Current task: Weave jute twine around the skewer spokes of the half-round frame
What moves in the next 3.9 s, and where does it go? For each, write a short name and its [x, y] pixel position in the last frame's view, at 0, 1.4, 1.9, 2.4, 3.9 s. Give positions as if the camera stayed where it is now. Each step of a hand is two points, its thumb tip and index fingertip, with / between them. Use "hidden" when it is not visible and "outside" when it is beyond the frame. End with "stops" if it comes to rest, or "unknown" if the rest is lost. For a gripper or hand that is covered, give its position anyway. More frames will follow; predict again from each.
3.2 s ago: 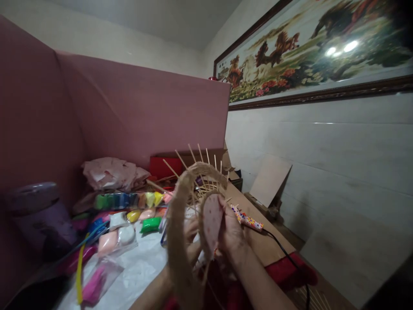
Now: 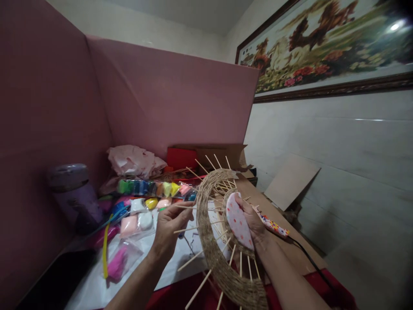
half-round woven frame with skewer spokes: [227, 231] [232, 219] [235, 218] [234, 218] [232, 214]
jute twine strand: [188, 243] [182, 273] [182, 264] [182, 250] [188, 274]
left hand: [193, 209]/[194, 204] [196, 215]/[198, 212] [194, 213]/[199, 212] [183, 204]/[200, 213] [201, 221]/[201, 222]
right hand: [234, 196]/[234, 204] [246, 190]/[248, 199] [247, 189]/[247, 195] [246, 190]/[242, 195] [253, 190]/[251, 196]

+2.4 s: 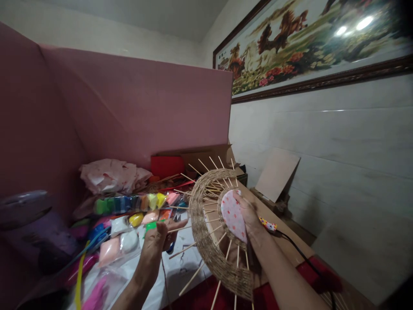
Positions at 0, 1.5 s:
jute twine strand: [165, 274] [175, 300]
left hand: [163, 221]/[185, 226] [187, 235]/[187, 235]
right hand: [231, 192]/[229, 198] [238, 191]/[237, 197]

